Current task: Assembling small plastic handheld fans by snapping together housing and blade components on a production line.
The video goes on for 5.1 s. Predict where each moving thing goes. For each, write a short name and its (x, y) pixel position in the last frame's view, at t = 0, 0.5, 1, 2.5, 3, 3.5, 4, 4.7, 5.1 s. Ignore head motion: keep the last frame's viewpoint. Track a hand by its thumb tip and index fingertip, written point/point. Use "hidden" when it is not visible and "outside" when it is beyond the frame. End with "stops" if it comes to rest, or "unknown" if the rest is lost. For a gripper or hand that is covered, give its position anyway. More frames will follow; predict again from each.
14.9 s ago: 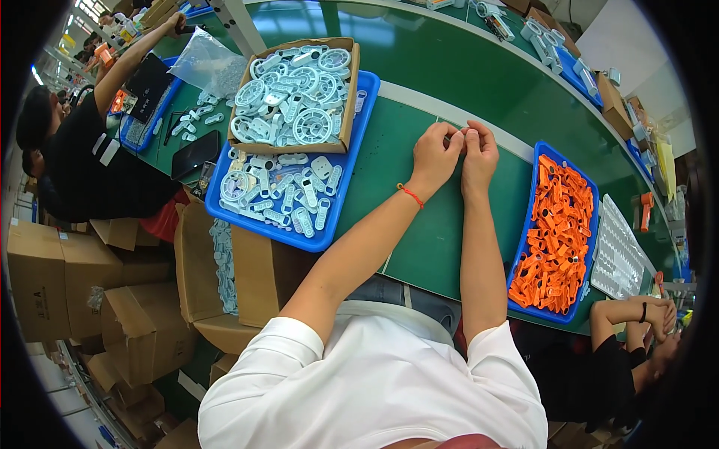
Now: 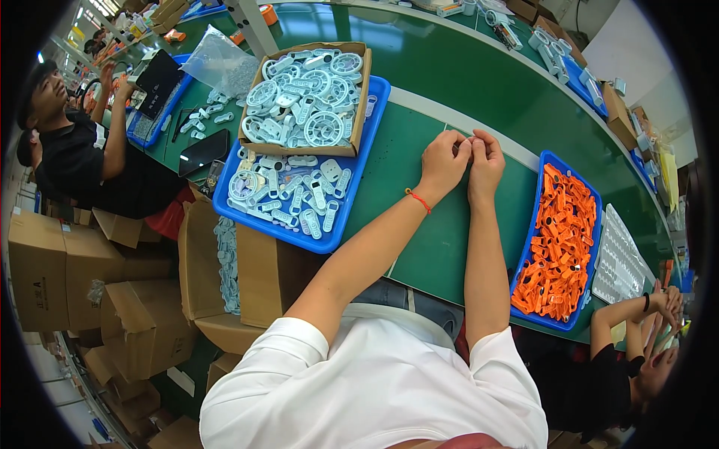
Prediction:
orange handheld fan: (263, 18) (263, 18) (263, 18) (263, 18) (263, 18) (263, 18) (263, 18) (263, 18) (384, 23)
small orange handle cover: hidden hidden hidden (548, 227) (474, 232) (463, 237) (463, 236) (455, 242) (449, 242)
left hand: (466, 142)/(464, 147) (466, 142)/(464, 147) (466, 143)/(464, 147) (472, 148)/(472, 147) (471, 144)/(470, 149) (473, 142)/(462, 159) (474, 145)/(463, 161) (497, 111)/(488, 115) (382, 35)/(365, 13)

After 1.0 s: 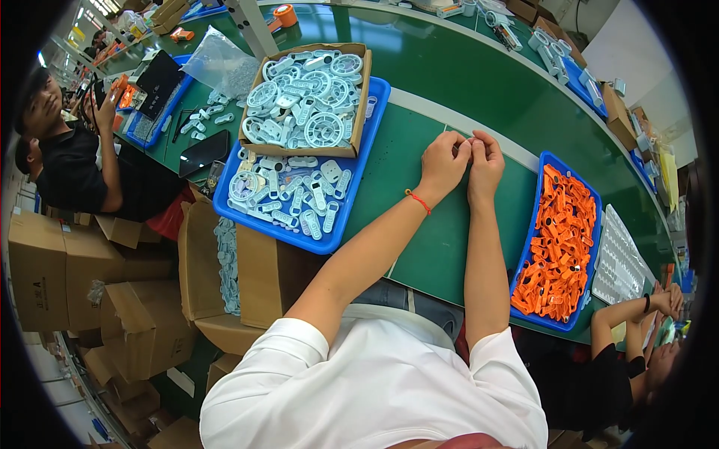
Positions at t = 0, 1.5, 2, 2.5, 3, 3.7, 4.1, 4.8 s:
orange handheld fan: (280, 19) (280, 19) (280, 19) (280, 19) (280, 19) (280, 19) (384, 24) (413, 1)
small orange handle cover: hidden (548, 228) (473, 232) (462, 238) (463, 237) (455, 242) (448, 242) (447, 238)
left hand: (466, 143)/(464, 148) (472, 149)/(472, 147) (471, 144)/(470, 150) (472, 143)/(461, 160) (474, 145)/(462, 162) (497, 111)/(488, 116) (382, 36)/(365, 14) outside
right hand: (476, 139)/(473, 132) (545, 230)/(551, 219) (476, 231)/(477, 224) (454, 239)/(456, 227) (457, 239)/(457, 226) (449, 245)/(448, 231) (444, 247)/(443, 231) (444, 241)/(444, 227)

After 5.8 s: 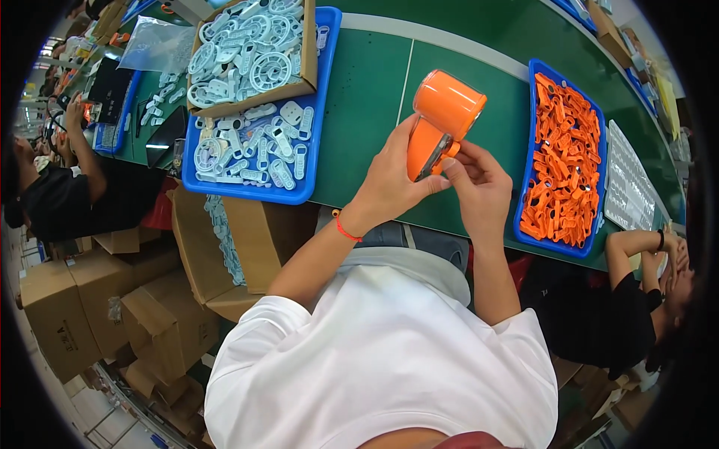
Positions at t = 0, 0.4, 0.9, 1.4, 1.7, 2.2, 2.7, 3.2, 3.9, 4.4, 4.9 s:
orange handheld fan: (440, 120) (444, 123) (451, 128) (453, 130) (457, 130) (455, 128) (446, 120) (433, 116) (450, 130) (458, 135) (463, 138)
small orange handle cover: (447, 156) (446, 158) (451, 160) (455, 160) (455, 159) (453, 158) (471, 158) (489, 159) (460, 165) stops
left hand: (450, 187)/(418, 116) (445, 183)/(423, 120) (446, 179)/(424, 125) (447, 180)/(427, 129) (447, 180)/(439, 136) (450, 173)/(439, 138) (458, 181)/(427, 113) (451, 175)/(426, 118) (460, 196)/(433, 128) (456, 187)/(435, 135) (458, 190)/(444, 140)
right hand: (447, 161)/(452, 142) (451, 160)/(453, 147) (454, 158)/(457, 153) (453, 159)/(459, 158) (461, 154)/(463, 136) (471, 137)/(461, 120) (469, 144)/(467, 151) (500, 147)/(489, 130) (463, 158)/(468, 150) (462, 159)/(467, 159) (471, 157)/(454, 136)

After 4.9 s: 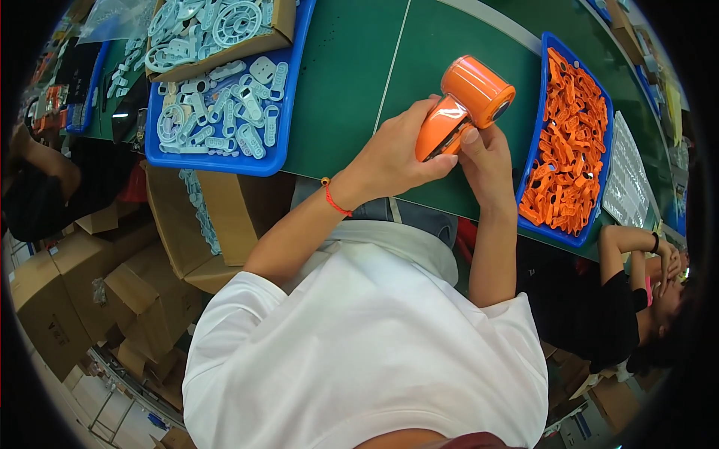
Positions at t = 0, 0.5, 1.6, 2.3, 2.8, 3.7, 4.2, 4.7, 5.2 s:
orange handheld fan: (465, 107) (462, 100) (476, 114) (436, 91) (421, 122) (457, 111) (447, 113) (544, 26) outside
small orange handle cover: (456, 139) (455, 143) (467, 149) hidden hidden (463, 154) (448, 152) (533, 38) outside
left hand: (453, 164)/(440, 106) (451, 163)/(433, 101) (463, 171)/(450, 124) (421, 182)/(422, 177) (434, 155)/(445, 123) (439, 147)/(419, 91) (443, 156)/(441, 122) (539, 51)/(518, 30) outside
right hand: (473, 129)/(451, 101) (465, 123)/(459, 137) (483, 145)/(458, 92) (426, 131)/(446, 95) (444, 166)/(454, 129) (464, 160)/(454, 127) (447, 160)/(453, 125) (532, 167)/(541, 154) (528, 167)/(535, 162)

